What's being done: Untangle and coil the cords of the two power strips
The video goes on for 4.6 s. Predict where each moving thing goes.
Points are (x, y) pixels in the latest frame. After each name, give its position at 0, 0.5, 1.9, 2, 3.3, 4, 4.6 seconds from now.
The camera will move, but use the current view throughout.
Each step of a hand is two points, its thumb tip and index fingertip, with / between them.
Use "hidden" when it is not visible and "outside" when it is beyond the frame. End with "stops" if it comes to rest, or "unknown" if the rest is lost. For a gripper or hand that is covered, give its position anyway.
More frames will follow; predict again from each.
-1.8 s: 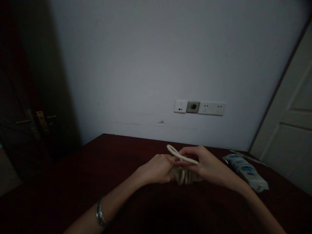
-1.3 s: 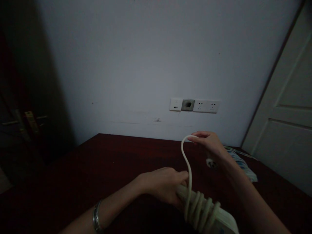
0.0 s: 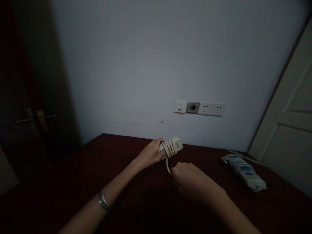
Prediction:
cream power strip with cord: (167, 149) (183, 177) (167, 149) (164, 145) (164, 149) (167, 146) (168, 146)
left hand: (166, 155)/(164, 140) (175, 179)/(176, 166) (164, 147)/(167, 139) (162, 143)/(166, 140) unknown
right hand: (178, 176)/(175, 178) (180, 167)/(184, 169) (172, 161)/(167, 153) (171, 160)/(168, 150) (173, 150)/(173, 139) (175, 144)/(173, 137) (178, 143)/(178, 140)

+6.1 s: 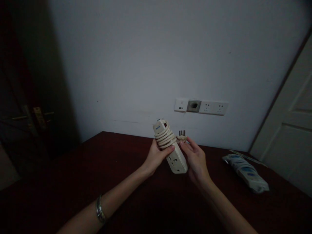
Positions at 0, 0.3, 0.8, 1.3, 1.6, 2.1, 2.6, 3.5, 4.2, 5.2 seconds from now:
cream power strip with cord: (170, 146) (170, 146) (173, 148) (174, 151) (172, 149) (167, 145) (170, 142) (168, 145) (168, 152) (172, 154)
left hand: (175, 146)/(167, 137) (177, 151)/(173, 140) (171, 143)/(175, 141) (168, 143)/(176, 147) (169, 142)/(174, 143) (171, 143)/(166, 133) (168, 145)/(159, 128) (163, 147)/(165, 143) (163, 142)/(162, 140) (164, 143)/(163, 141)
right hand: (181, 140)/(183, 136) (183, 141)/(183, 132) (188, 144)/(186, 130) (185, 146)/(183, 131) (184, 147)/(181, 130) (170, 152)/(180, 132) (175, 147)/(187, 131) (178, 145)/(182, 132) (179, 147)/(179, 134) (180, 150)/(178, 136)

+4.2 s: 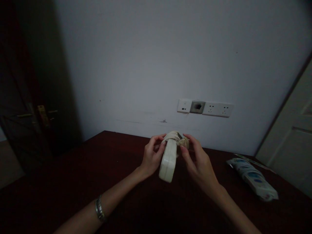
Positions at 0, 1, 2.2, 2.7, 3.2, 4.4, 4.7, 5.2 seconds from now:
cream power strip with cord: (170, 154) (175, 156) (170, 157) (174, 154) (171, 148) (163, 155) (173, 154) (169, 153)
left hand: (165, 144)/(164, 141) (167, 145)/(166, 143) (171, 151)/(167, 145) (171, 152)/(169, 143) (166, 145)/(168, 142) (164, 145)/(165, 143) (169, 149)/(171, 144) (164, 146)/(164, 143)
right hand: (182, 149)/(182, 136) (183, 153)/(181, 139) (180, 159)/(175, 146) (182, 152)/(184, 136) (180, 145)/(183, 142) (171, 158)/(177, 150) (177, 149)/(183, 145) (169, 156)/(174, 148)

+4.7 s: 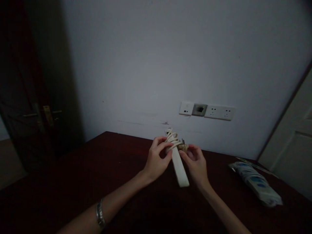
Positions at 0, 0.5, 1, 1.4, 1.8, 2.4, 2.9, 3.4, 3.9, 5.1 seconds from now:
cream power strip with cord: (176, 156) (172, 155) (172, 156) (166, 156) (167, 151) (169, 147) (165, 148) (166, 152) (172, 150) (166, 150)
left hand: (172, 151)/(174, 146) (167, 148)/(167, 145) (153, 138)/(152, 136) (167, 147)/(168, 147) (172, 152)/(169, 146) (171, 151)/(168, 143) (164, 153)/(164, 142) (166, 153)/(169, 147) (163, 149)/(167, 146) (168, 151)/(167, 144)
right hand: (180, 151)/(187, 148) (173, 158)/(177, 151) (179, 163)/(174, 157) (172, 161)/(169, 155) (172, 156)/(172, 155) (174, 156)/(177, 153) (171, 160)/(173, 156) (168, 161)/(171, 154) (176, 154)/(173, 152) (171, 159)/(171, 152)

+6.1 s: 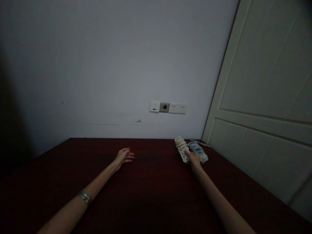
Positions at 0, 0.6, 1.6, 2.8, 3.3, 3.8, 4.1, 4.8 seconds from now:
left hand: (131, 150)/(130, 148) (131, 153)/(130, 149) (130, 154)/(131, 150) (134, 161)/(136, 158) stops

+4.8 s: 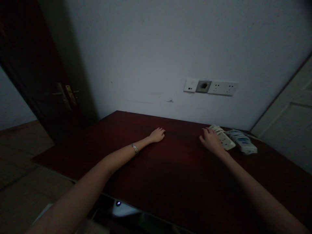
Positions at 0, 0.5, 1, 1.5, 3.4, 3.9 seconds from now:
cream power strip with cord: (222, 138) (219, 136) (219, 136) (219, 132) (163, 128) (162, 128)
left hand: (164, 134)/(165, 131) (163, 134)/(165, 131) (163, 134)/(165, 131) (165, 132)/(166, 130) (163, 128)/(160, 130) unknown
right hand: (201, 135)/(202, 129) (217, 136)/(226, 134) (217, 137)/(225, 136) (219, 130)/(224, 131) (240, 140)/(243, 146) unknown

